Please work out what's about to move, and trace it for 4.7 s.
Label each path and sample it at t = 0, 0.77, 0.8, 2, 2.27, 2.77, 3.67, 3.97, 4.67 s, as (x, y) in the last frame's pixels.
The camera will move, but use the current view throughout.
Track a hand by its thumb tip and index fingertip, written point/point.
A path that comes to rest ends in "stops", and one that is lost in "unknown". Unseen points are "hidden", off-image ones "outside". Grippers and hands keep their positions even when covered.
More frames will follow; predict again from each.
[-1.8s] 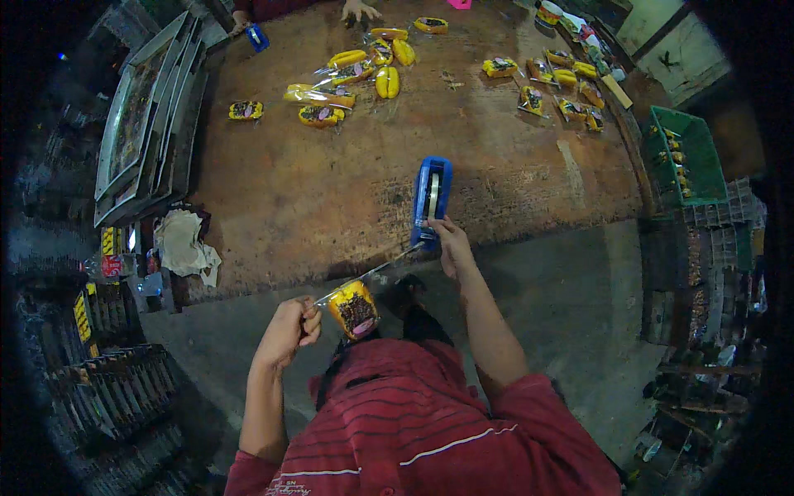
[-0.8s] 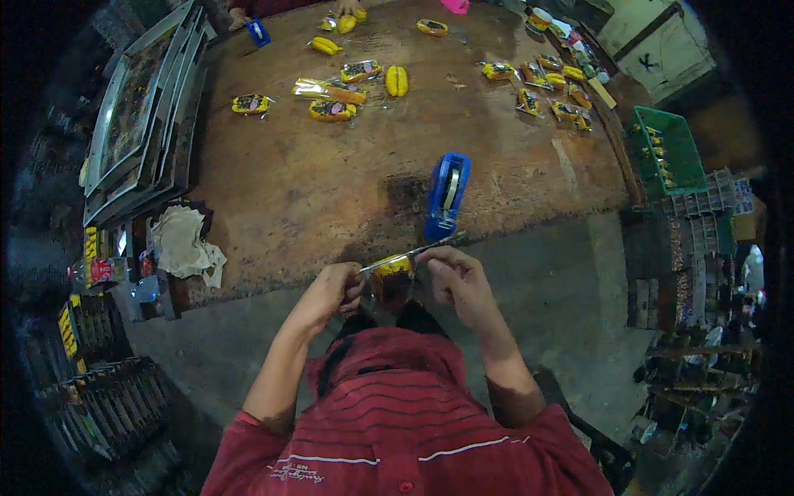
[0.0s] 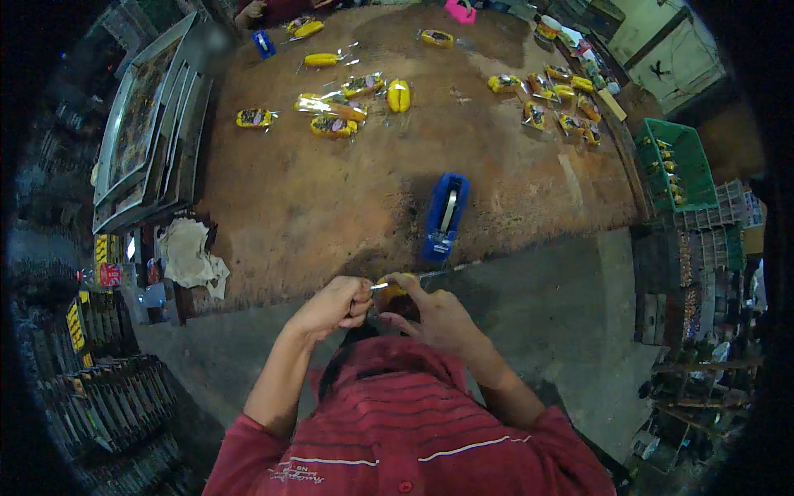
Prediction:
wrapped yellow bun with chocolate sprinkles: (398, 299) (302, 276) (303, 277) (480, 154) (493, 155) (507, 111) stops
wrapped yellow bun with chocolate sprinkles: (334, 125) (334, 125) (334, 125) (334, 125) (334, 125) (334, 125) (352, 184) (364, 241) (358, 239)
thin metal rod tool: (382, 285) (331, 263) (328, 262) (509, 163) (524, 162) (488, 150) (398, 129) (375, 169) (372, 177)
left hand: (364, 288)/(356, 303) (324, 298)/(306, 256) (320, 293)/(302, 254) (506, 144)/(501, 138) (519, 144)/(513, 141) (459, 108)/(446, 104) (347, 172)/(328, 157) (349, 220)/(355, 214) (340, 214)/(351, 214)
right hand: (383, 323)/(391, 276) (397, 276)/(397, 267) (396, 272)/(397, 264) (534, 186)/(524, 194) (545, 177)/(536, 187) (534, 204)/(529, 216) (403, 166)/(408, 169) (368, 197)/(366, 203) (367, 199)/(366, 212)

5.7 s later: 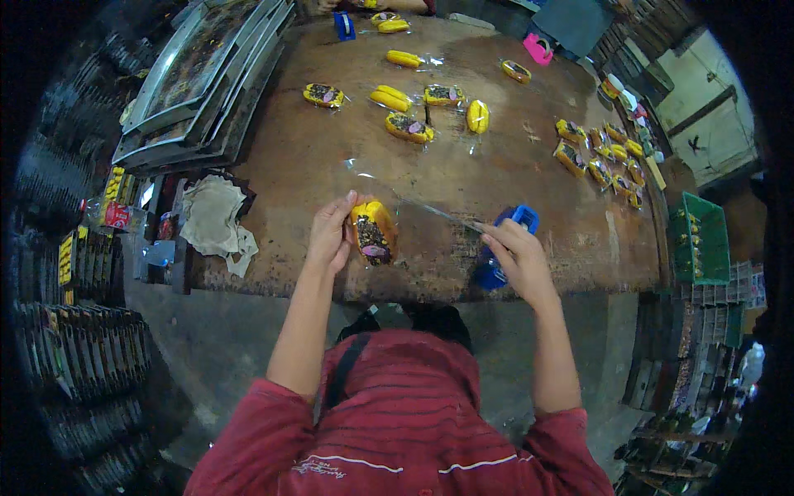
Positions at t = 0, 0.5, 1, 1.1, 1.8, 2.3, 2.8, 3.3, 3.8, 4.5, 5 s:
wrapped yellow bun with chocolate sprinkles: (372, 231) (373, 232) (394, 243) (403, 245) (405, 252) (407, 252) (427, 204) (433, 226) (473, 23) (429, 88) (473, 279)
thin metal rod tool: (447, 215) (449, 218) (448, 213) (432, 211) (425, 202) (427, 202) (435, 207) (452, 163) (464, 116) (426, 141) (466, 220)
left hand: (352, 194)/(365, 199) (347, 198)/(361, 204) (386, 211)/(393, 219) (398, 214)/(402, 223) (384, 196)/(387, 193) (384, 193)/(387, 191) (382, 191)/(370, 213) (399, 134)/(381, 162) (383, 91)/(379, 115) (351, 135)/(349, 154) (387, 249)/(387, 234)
right hand: (488, 240)/(483, 227) (503, 246)/(500, 230) (488, 237)/(484, 226) (474, 230)/(470, 219) (462, 214)/(457, 207) (460, 216)/(457, 210) (487, 227)/(486, 216) (508, 171)/(507, 179) (541, 135)/(539, 141) (500, 145)/(511, 163) (526, 222)/(532, 230)

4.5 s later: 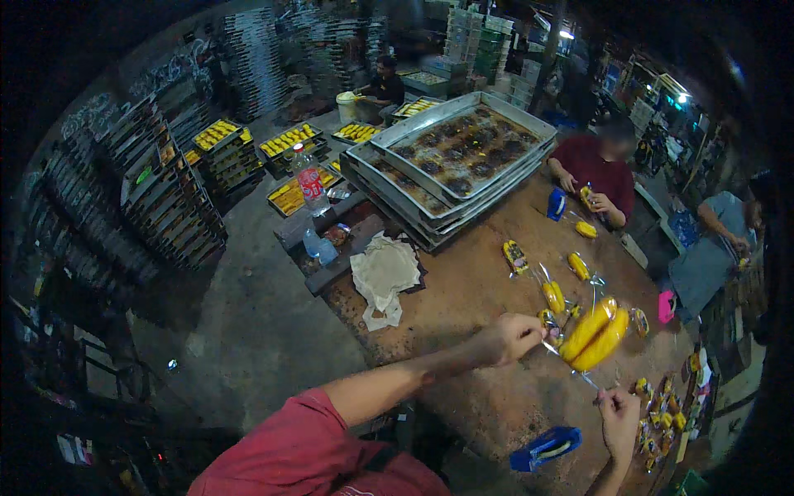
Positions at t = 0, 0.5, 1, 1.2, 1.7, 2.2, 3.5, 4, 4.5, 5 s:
wrapped yellow bun with chocolate sprinkles: (594, 335) (532, 455) (523, 486) (530, 488) outside outside (467, 472) (457, 445) (459, 439) (461, 428)
thin metal rod tool: (572, 366) (557, 421) (551, 462) (562, 471) (530, 489) outside (496, 456) (490, 433) (490, 431) (491, 423)
left hand: (543, 335)/(531, 341) (515, 411)/(518, 402) (522, 448)/(508, 462) (533, 467)/(521, 465) outside/(526, 489) outside/(506, 493) (453, 452)/(443, 459) (444, 424)/(439, 430) (451, 417)/(441, 423) (455, 408)/(448, 413)
right hand: (602, 391)/(599, 403) (581, 440)/(580, 446) (575, 475)/(583, 472) (580, 483)/(587, 480) outside outside (534, 462)/(534, 460) (539, 460)/(535, 460) (532, 456)/(529, 455) (533, 465)/(532, 458)

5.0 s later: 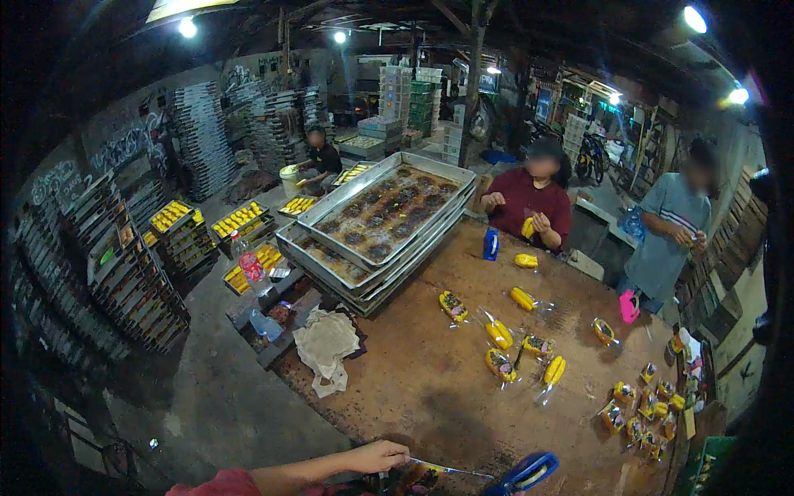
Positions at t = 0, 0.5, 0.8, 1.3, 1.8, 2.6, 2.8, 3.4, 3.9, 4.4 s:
wrapped yellow bun with chocolate sprinkles: (419, 477) (420, 478) (420, 475) (425, 476) (450, 447) (451, 432) (449, 429) (452, 460) (467, 467) (464, 483)
thin metal rod tool: (449, 469) (450, 469) (452, 468) (456, 467) (479, 430) (476, 417) (473, 416) (467, 445) (498, 460) (500, 472)
left hand: (408, 460)/(403, 465) (408, 460)/(403, 466) (407, 459)/(404, 466) (413, 457)/(410, 465) (433, 424)/(428, 433) (441, 408)/(437, 413) (441, 405)/(437, 411) (436, 432)/(427, 439) (448, 451)/(438, 459) (453, 448)/(440, 458)
right hand: outside/(516, 490) outside outside outside/(509, 495) outside (522, 433)/(506, 433) (525, 427)/(505, 430) (501, 445)/(490, 445) (486, 471)/(488, 459) outside/(507, 467)

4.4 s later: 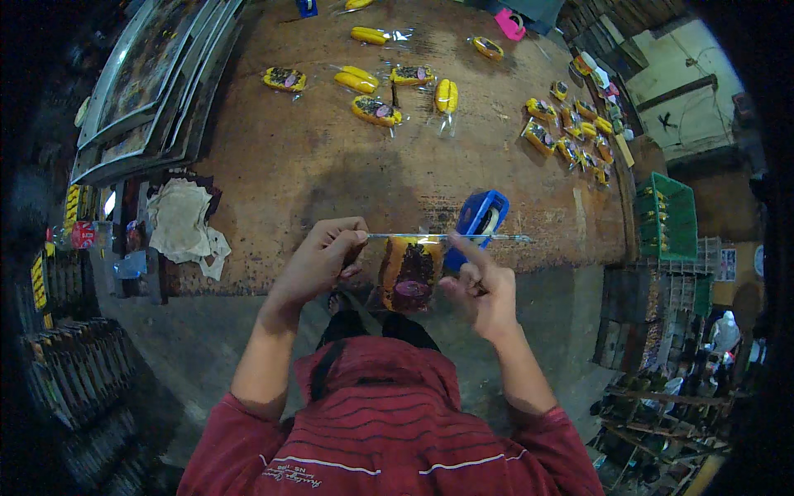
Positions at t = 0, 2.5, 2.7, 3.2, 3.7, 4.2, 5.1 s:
wrapped yellow bun with chocolate sprinkles: (411, 273) (390, 253) (389, 249) (377, 250) (377, 237) (348, 245) (360, 232)
thin metal rod tool: (447, 237) (415, 228) (419, 230) (409, 222) (364, 234) (344, 241) (364, 231)
left hand: (366, 233)/(359, 256) (341, 234)/(336, 257) (345, 242)/(339, 266) (324, 223)/(323, 246) (335, 239)/(333, 253) (289, 248)/(292, 269) (343, 276)/(333, 240)
right hand: (434, 284)/(451, 226) (393, 247)/(384, 232) (391, 253)/(386, 232) (381, 282)/(396, 223) (360, 288)/(373, 232) (390, 245)/(399, 203) (402, 244)/(425, 239)

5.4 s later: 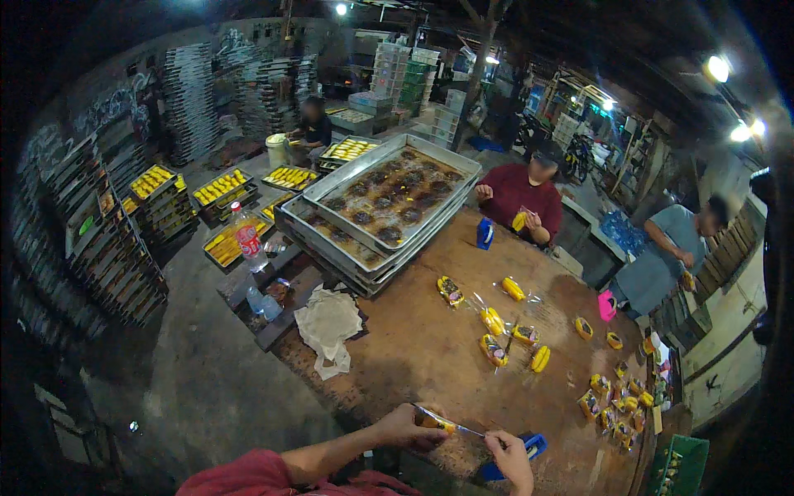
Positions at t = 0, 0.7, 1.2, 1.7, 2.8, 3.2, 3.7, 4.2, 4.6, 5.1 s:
wrapped yellow bun with chocolate sprinkles: (434, 425) (426, 421) (409, 406) (527, 425) (604, 444) stops
wrapped yellow bun with chocolate sprinkles: (449, 291) (449, 291) (449, 291) (449, 291) (449, 291) (449, 291) (440, 349) (464, 421) (470, 419) (442, 395)
thin metal rod tool: (453, 423) (462, 422) (483, 434) (571, 432) (472, 348) (437, 318) hidden hidden hidden (475, 414)
left hand: (444, 436)/(446, 427) (441, 427)/(442, 422) (432, 404)/(435, 392) (557, 417)/(551, 397) (445, 402)/(443, 407) (403, 388)/(405, 392) (413, 355)/(410, 350) (456, 406)/(457, 406) (460, 399)/(466, 402) (437, 373)/(442, 378)
right hand: (486, 440)/(490, 445) (490, 439)/(495, 430) (515, 462)/(509, 466) (544, 434)/(545, 436) (483, 369)/(497, 363) (455, 319)/(471, 302) (433, 372)/(451, 365) (480, 407)/(472, 414) (487, 409)/(475, 413) (494, 428)/(489, 432)

